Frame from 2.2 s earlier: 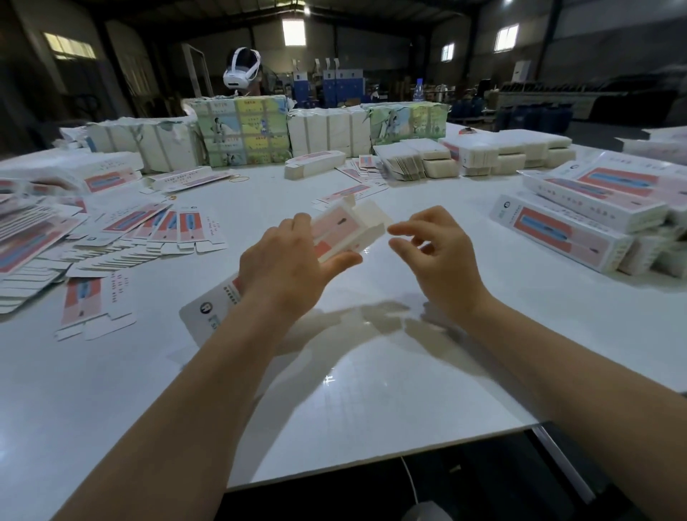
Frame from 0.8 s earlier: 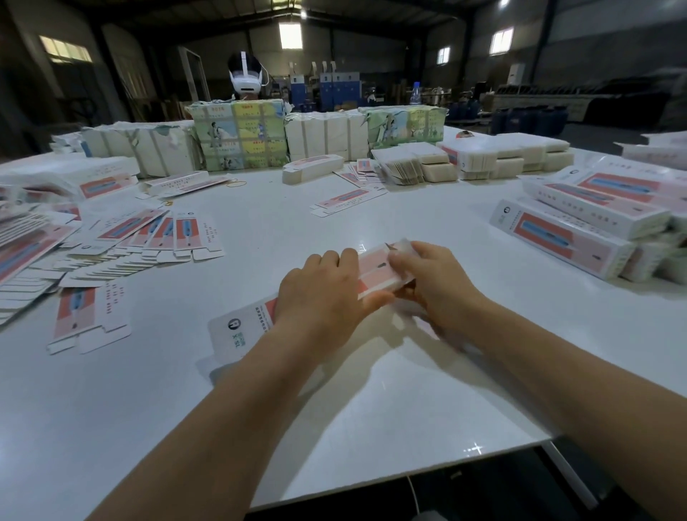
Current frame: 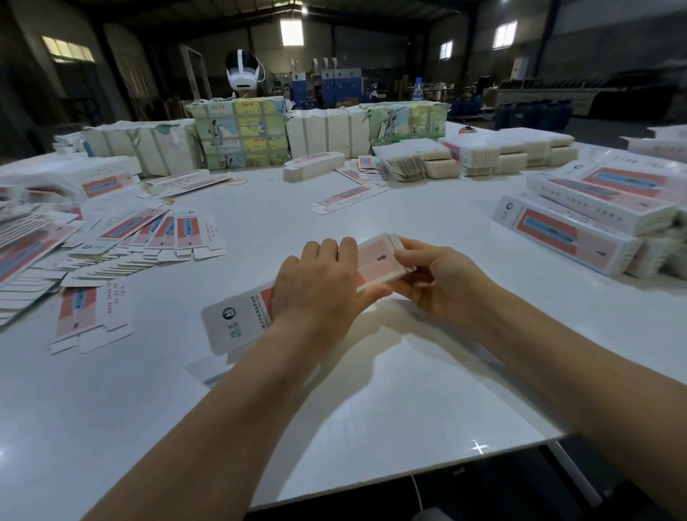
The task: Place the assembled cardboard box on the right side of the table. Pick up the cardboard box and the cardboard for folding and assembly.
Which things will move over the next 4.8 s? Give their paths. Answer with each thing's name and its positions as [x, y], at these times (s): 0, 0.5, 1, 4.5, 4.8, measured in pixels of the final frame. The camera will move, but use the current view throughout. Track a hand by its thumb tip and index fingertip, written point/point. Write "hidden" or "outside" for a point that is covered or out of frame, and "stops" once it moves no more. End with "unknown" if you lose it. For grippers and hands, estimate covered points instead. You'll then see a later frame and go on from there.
white and pink cardboard box: [90, 309] [90, 309] [90, 309] hidden [353, 256]
right hand: [392, 257]/[377, 240] [390, 263]/[379, 267] [382, 264]/[364, 242] unknown

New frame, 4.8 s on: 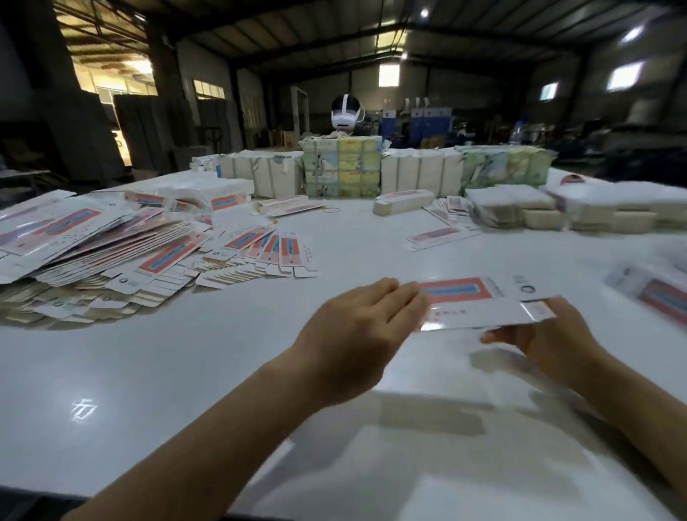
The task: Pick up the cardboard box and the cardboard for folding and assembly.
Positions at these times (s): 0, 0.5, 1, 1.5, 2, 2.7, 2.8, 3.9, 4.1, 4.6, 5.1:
white and pink cardboard box: [456, 301] [412, 300] [415, 321] [410, 329] [375, 319] [377, 321] [381, 322] [389, 327] [386, 333] [385, 325] [385, 331]
left hand: [382, 324]/[409, 298] [398, 290]/[412, 280] [485, 351]/[453, 271] [462, 371]/[450, 322] [458, 338]/[418, 283] [461, 331]/[422, 289] [467, 334]/[425, 289] [493, 321]/[438, 288] [502, 308]/[448, 290] [484, 323]/[438, 278] [483, 326]/[444, 284]
right hand: [482, 303]/[474, 305] [524, 299]/[484, 287] [496, 313]/[464, 309] [481, 338]/[472, 346] [520, 296]/[494, 269] [483, 308]/[467, 299] [484, 310]/[468, 308] [481, 303]/[462, 297] [474, 301]/[472, 274] [481, 304]/[460, 289] [492, 313]/[470, 290]

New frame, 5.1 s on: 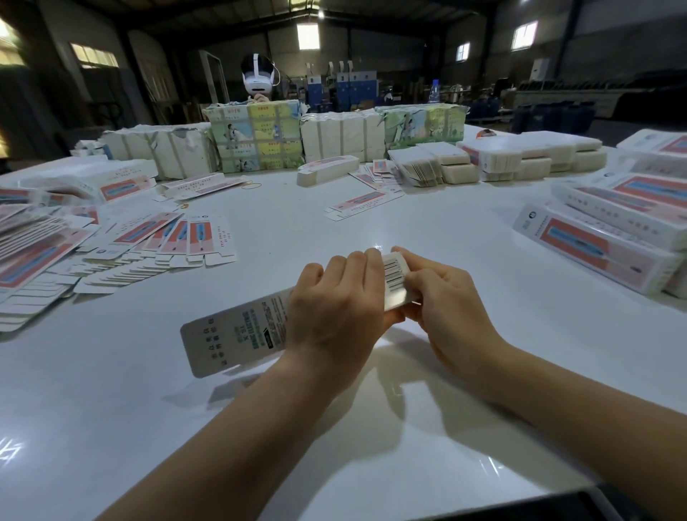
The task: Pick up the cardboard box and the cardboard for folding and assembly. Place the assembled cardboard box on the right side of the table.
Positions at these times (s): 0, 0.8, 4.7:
left hand: [399, 291]/[356, 252] [382, 270]/[347, 255] [120, 257]/[128, 254]
right hand: [407, 276]/[380, 255] [389, 274]/[370, 281] [399, 304]/[390, 301]

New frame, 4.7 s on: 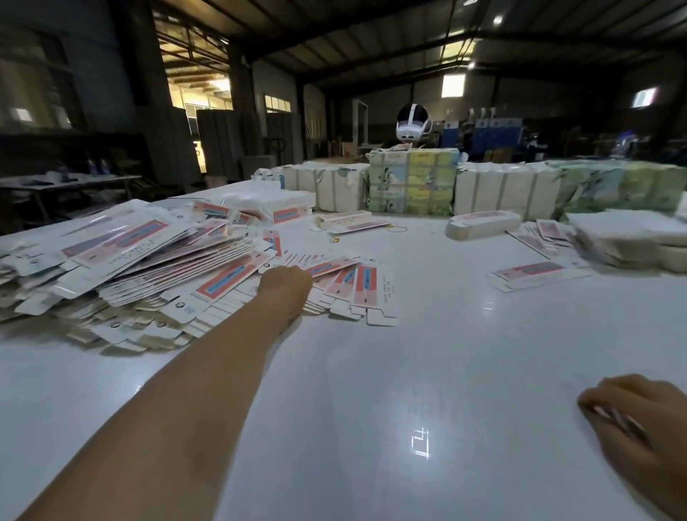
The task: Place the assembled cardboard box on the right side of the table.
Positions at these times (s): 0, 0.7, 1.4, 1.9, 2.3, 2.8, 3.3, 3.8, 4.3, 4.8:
white and pink cardboard box: [317, 269] outside outside outside [622, 519] outside outside [623, 513] outside [630, 518]
left hand: [290, 286]/[295, 283] [522, 427]/[538, 385] outside/[576, 344] [657, 490]/[557, 374] [640, 425]/[514, 345] [674, 449]/[554, 350] [648, 426]/[549, 358] [650, 424]/[561, 349] [644, 432]/[560, 352] [643, 436]/[558, 343]
right hand: [615, 444]/[603, 435] outside/[666, 411] outside/[633, 393] [643, 445]/[627, 430] outside [647, 405]/[615, 392] [668, 411]/[664, 332] [651, 390]/[625, 372] [648, 382]/[632, 384] [647, 390]/[632, 375]

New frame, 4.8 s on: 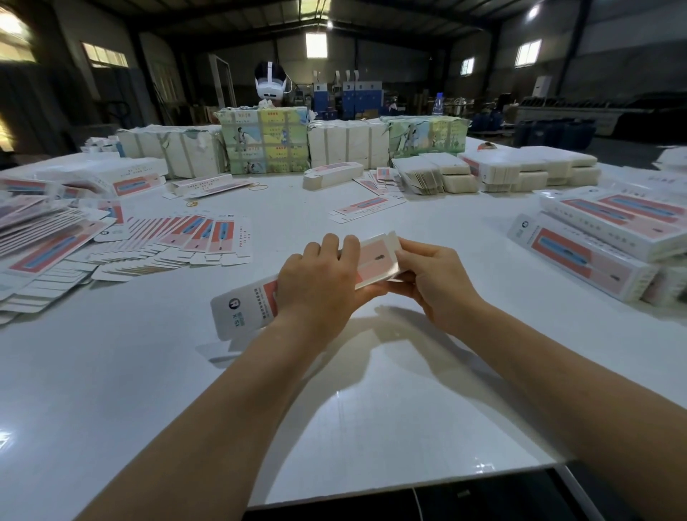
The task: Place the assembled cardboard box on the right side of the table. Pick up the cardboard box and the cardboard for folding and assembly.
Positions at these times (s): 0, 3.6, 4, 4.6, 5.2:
left hand: [383, 279]/[342, 238] [378, 291]/[372, 283] unknown
right hand: [387, 253]/[373, 244] [365, 272]/[367, 281] unknown

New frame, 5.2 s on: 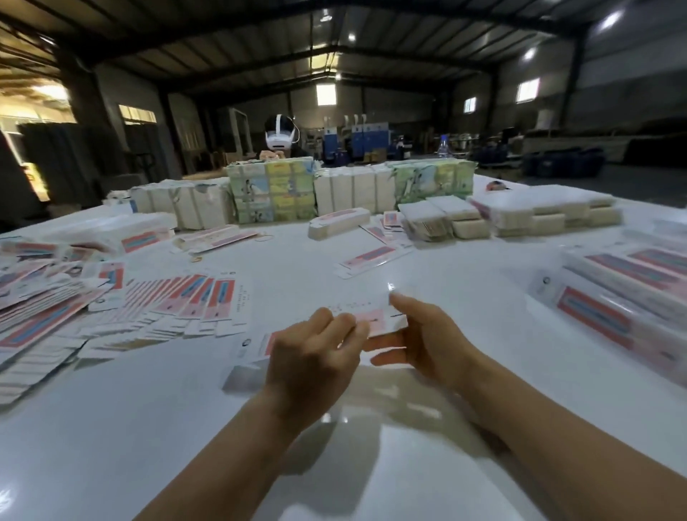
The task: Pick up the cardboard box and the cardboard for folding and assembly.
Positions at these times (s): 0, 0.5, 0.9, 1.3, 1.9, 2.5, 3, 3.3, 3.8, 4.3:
white and pink cardboard box: [322, 333] [301, 342] [289, 357] [271, 352] [281, 357] [281, 368] [286, 365] [285, 367] [287, 365] [287, 356]
left hand: [352, 331]/[354, 329] [353, 360]/[328, 297] [350, 349]/[323, 304] [339, 334]/[302, 303] [353, 351]/[318, 310] [358, 351]/[318, 320] [357, 356]/[323, 317] [365, 359]/[325, 322] [364, 352]/[325, 316] [353, 367]/[318, 322]
right hand: [384, 294]/[359, 313] [373, 338]/[355, 340] [373, 323]/[362, 345] [377, 307]/[372, 302] [381, 316]/[361, 307] [382, 325]/[364, 283] [359, 325]/[355, 329] [367, 320]/[368, 340] [368, 320]/[348, 330] [377, 326]/[361, 314]

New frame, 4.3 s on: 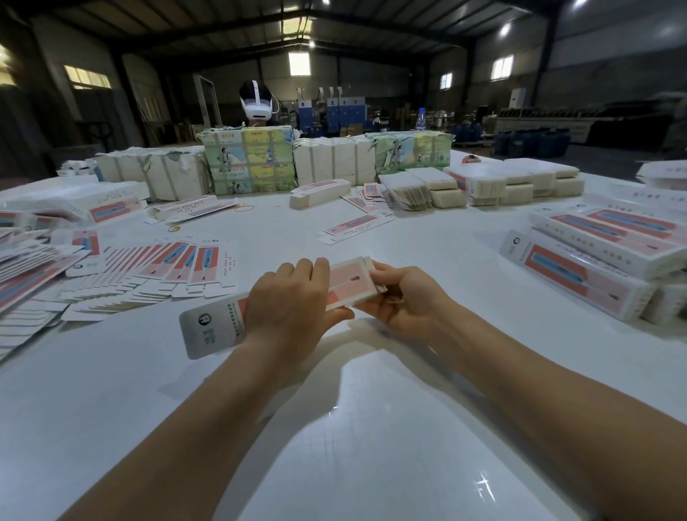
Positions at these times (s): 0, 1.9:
white and pink cardboard box: [281, 307] [311, 299]
right hand: [367, 278]/[352, 266] [338, 312]/[332, 253]

